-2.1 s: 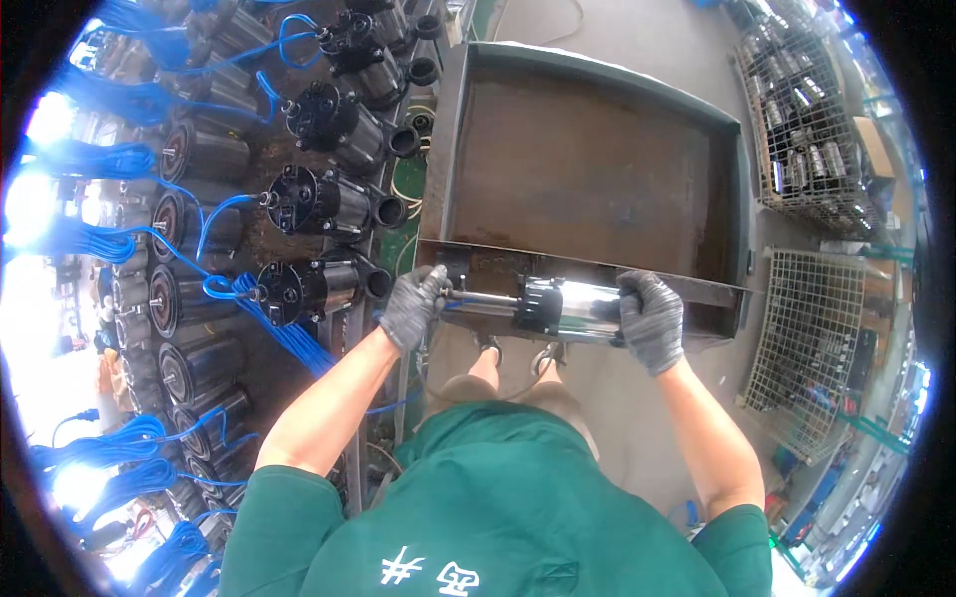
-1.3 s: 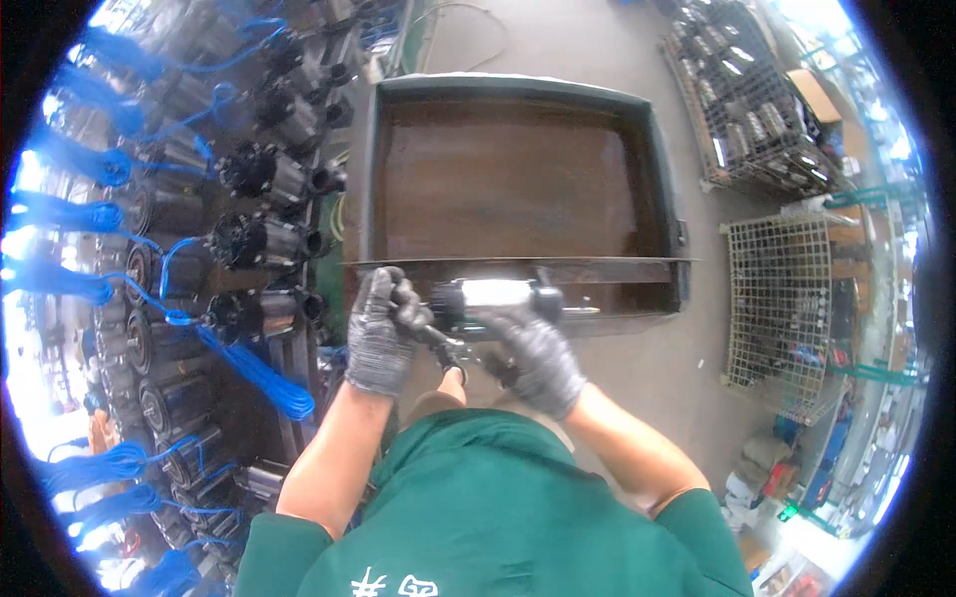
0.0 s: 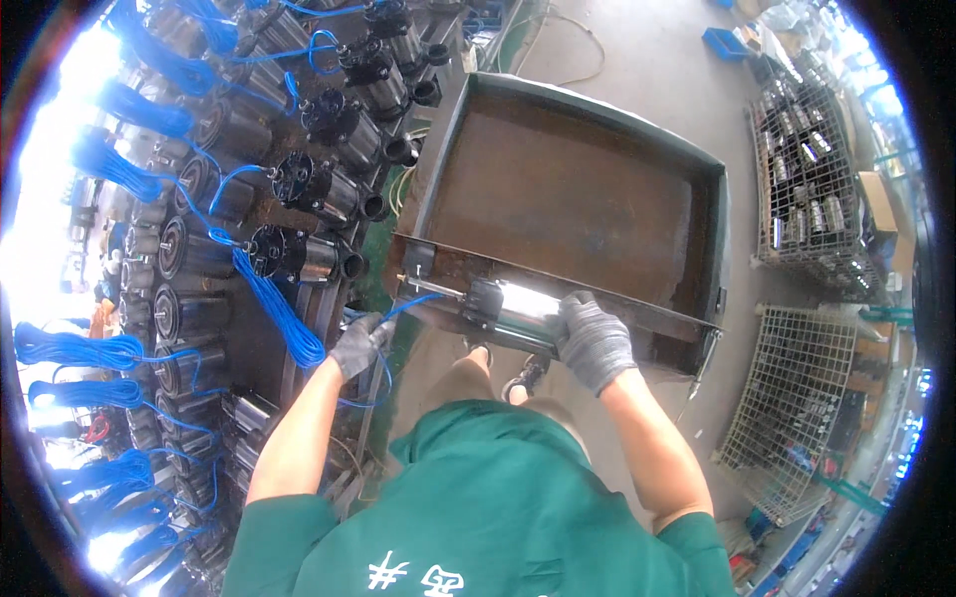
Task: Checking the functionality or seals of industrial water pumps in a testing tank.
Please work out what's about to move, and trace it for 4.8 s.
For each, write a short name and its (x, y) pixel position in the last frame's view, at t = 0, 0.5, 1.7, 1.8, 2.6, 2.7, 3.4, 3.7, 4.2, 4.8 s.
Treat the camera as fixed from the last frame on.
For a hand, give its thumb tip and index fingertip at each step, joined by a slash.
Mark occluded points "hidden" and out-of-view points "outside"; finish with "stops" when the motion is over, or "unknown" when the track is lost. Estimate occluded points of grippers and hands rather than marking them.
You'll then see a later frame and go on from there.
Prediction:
steel and black water pump: (523, 310) (601, 255) (551, 228) stops
metal T-handle test fitting: (430, 285) (523, 229) (484, 230) (484, 228) (473, 228) (472, 227) (465, 226) stops
left hand: (394, 322)/(388, 328) (411, 284)/(411, 285) (465, 226)/(461, 214) (464, 226)/(460, 214) (457, 218)/(452, 210) stops
right hand: (559, 324)/(567, 316) (654, 265)/(658, 261) (590, 232)/(591, 223) (593, 236)/(590, 225) (674, 276)/(675, 287) stops

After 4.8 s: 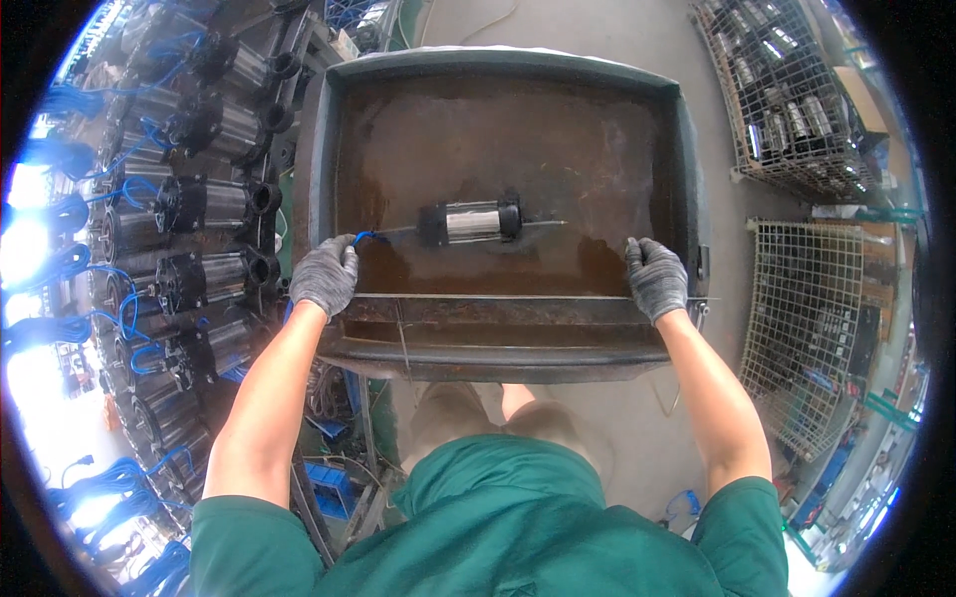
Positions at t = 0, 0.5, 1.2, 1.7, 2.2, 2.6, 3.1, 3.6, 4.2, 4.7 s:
steel and black water pump: (471, 221) (471, 226) (470, 222) (481, 217) (490, 215) (480, 224) (456, 226) (453, 227) (466, 226) (402, 309)
metal T-handle test fitting: (394, 230) (396, 232) (394, 230) hidden hidden hidden hidden hidden hidden (286, 304)
metal T-handle test fitting: (544, 222) (544, 227) (543, 224) (542, 223) (535, 225) (522, 243) (507, 249) (501, 252) (511, 251) (517, 338)
left hand: (350, 246)/(347, 237) (350, 247)/(347, 238) (347, 247)/(344, 232) (488, 222)/(474, 217) (498, 210)/(484, 207) (473, 227)/(454, 229) (455, 232)/(438, 234) (451, 236)/(433, 239) (457, 233)/(440, 236) (439, 343)/(413, 353)
right hand: (632, 240)/(637, 251) (631, 241)/(636, 254) (634, 239)/(639, 251) (630, 239)/(633, 252) (626, 236)/(626, 252) (625, 237)/(625, 254) (628, 236)/(627, 253) (628, 236)/(627, 251) (628, 236)/(628, 248) (594, 285)/(591, 271)

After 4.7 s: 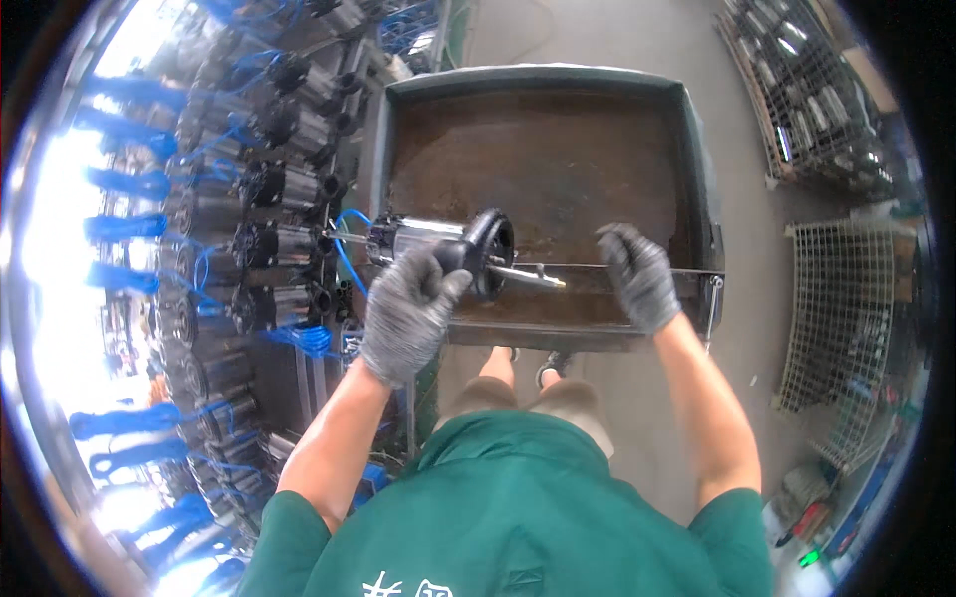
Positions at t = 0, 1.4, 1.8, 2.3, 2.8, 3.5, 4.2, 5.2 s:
steel and black water pump: (436, 248) (508, 304) (512, 305) (515, 304) (512, 307) (506, 310) (515, 306) (488, 305)
metal T-handle test fitting: (348, 236) (405, 305) (411, 306) (410, 305) (411, 307) (400, 310) (390, 291) (372, 277)
metal T-handle test fitting: (527, 276) (576, 323) (589, 325) (595, 322) (581, 321) (576, 326) (585, 321) (619, 317)
left hand: (464, 278)/(442, 284) (388, 286)/(396, 300) (398, 300)/(396, 293) (398, 288)/(408, 298) (399, 284)/(409, 302) (389, 305)/(399, 295) (370, 285)/(378, 307) (365, 304)/(345, 280)
right hand: (603, 249)/(602, 240) (588, 321)/(583, 308) (593, 313)/(596, 311) (604, 310)/(610, 315) (591, 306)/(593, 328) (596, 304)/(591, 302) (591, 327)/(584, 326) (653, 297)/(645, 309)

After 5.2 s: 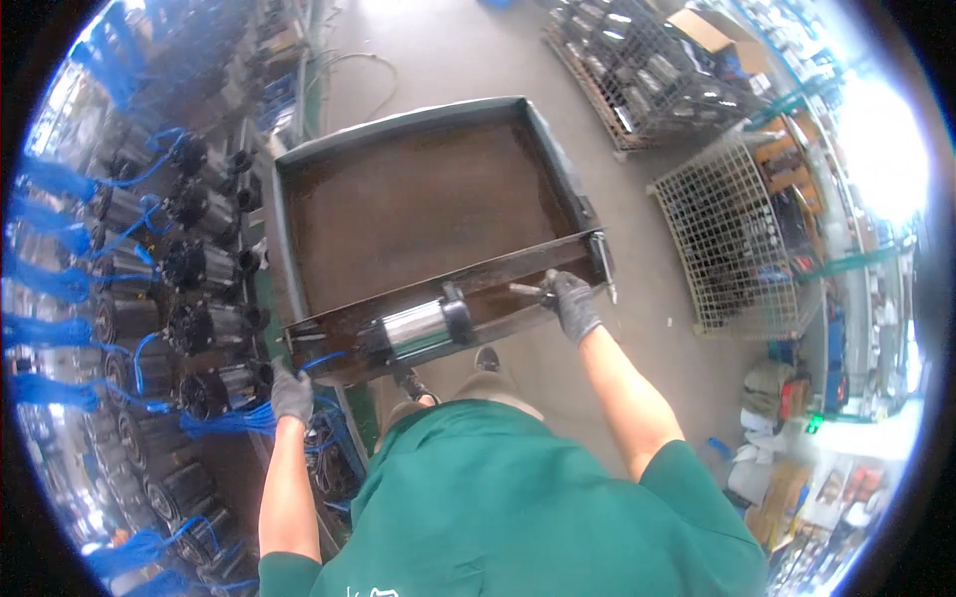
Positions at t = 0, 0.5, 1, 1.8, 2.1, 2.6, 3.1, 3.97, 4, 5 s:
steel and black water pump: (415, 330) (410, 331) (498, 295) (499, 295) (456, 306) (450, 310) (484, 307) (430, 309) (431, 308) (337, 394)
coiled blue power cable: (229, 422) (229, 422) (229, 422) (229, 422) (229, 422) (229, 422) (229, 422) (226, 425) (228, 425) outside
metal T-handle test fitting: (532, 291) (602, 262) (601, 259) (601, 256) (601, 256) (601, 256) (601, 256) hidden hidden hidden
left hand: (301, 372)/(275, 356) (327, 377)/(334, 387) (418, 352)/(416, 356) (414, 353)/(420, 357) (312, 360)/(328, 366) (310, 351)/(327, 357) (369, 336)/(385, 349) (298, 399)/(289, 401) (287, 404)/(274, 410) outside
right hand: (552, 269)/(549, 282) (601, 267)/(603, 263) (600, 274)/(599, 270) (522, 268)/(529, 261) (509, 271)/(519, 263) (501, 288)/(505, 277) (519, 291)/(520, 282) (459, 289)/(451, 274) (460, 287)/(452, 271) (381, 375)/(373, 367)

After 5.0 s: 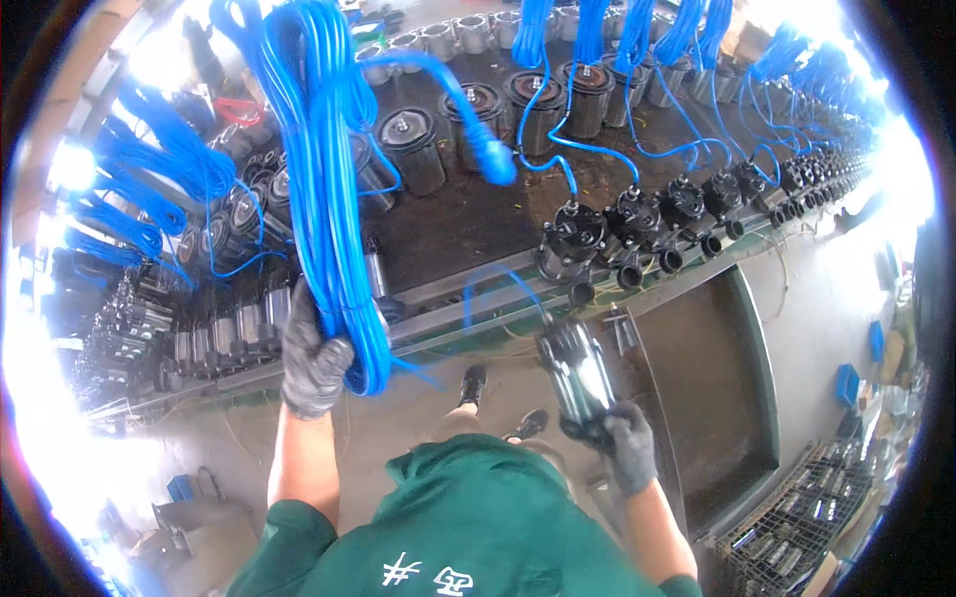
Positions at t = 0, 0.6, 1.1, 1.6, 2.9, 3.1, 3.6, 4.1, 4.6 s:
steel and black water pump: (578, 376) (419, 265) stops
steel and black water pump: (572, 246) (572, 246) (572, 246) (572, 246) (576, 243) (574, 256) (608, 402) (627, 435) (632, 440)
coiled blue power cable: (321, 194) (294, 147) (409, 18) outside (407, 18) stops
coiled blue power cable: (532, 33) (532, 33) (532, 33) (532, 33) (532, 33) (532, 33) (532, 33) (532, 33) outside
left hand: (349, 350)/(340, 273) (309, 263)/(275, 199) (395, 136)/(364, 84) (421, 71)/(402, 31) (582, 196)/(590, 216) (585, 214)/(580, 246) (638, 334)/(626, 370) (626, 352)/(618, 352) (567, 61)/(547, 40)
right hand: (607, 423)/(607, 411) (433, 267)/(429, 280) (596, 368)/(590, 366) (623, 427)/(610, 428) (598, 459)/(589, 457) (595, 458)/(586, 454) (616, 451)/(630, 433) (658, 479)/(665, 464) (657, 484)/(663, 467)

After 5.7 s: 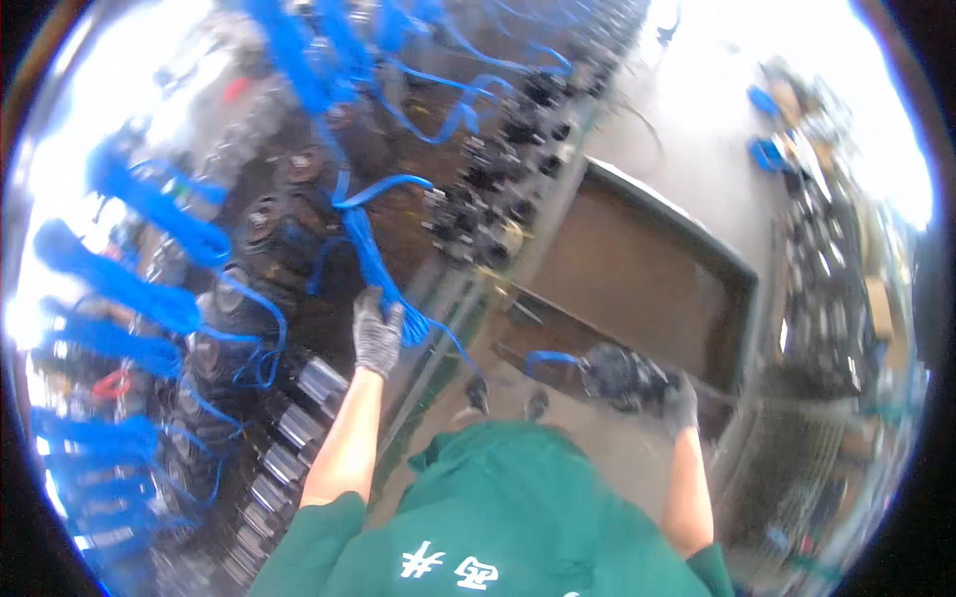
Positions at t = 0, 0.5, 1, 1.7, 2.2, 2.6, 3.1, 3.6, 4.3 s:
steel and black water pump: (627, 379) (612, 377) (605, 373) (587, 360) stops
coiled blue power cable: (373, 269) (394, 276) stops
metal T-handle test fitting: hidden (729, 424) (729, 424) (720, 432) (686, 423) (672, 411) (656, 404) (678, 410) (666, 404)
left hand: (401, 306)/(385, 292) (543, 344)/(533, 344) (553, 366)/(552, 350) (561, 373)/(544, 339) stops
right hand: (669, 389)/(664, 371) (656, 384)/(655, 368) (649, 385)/(658, 377) (705, 431)/(707, 434) (668, 419)/(665, 414) (643, 400)/(642, 395) (642, 391)/(639, 391) (658, 400)/(643, 400) (657, 389)/(648, 381)

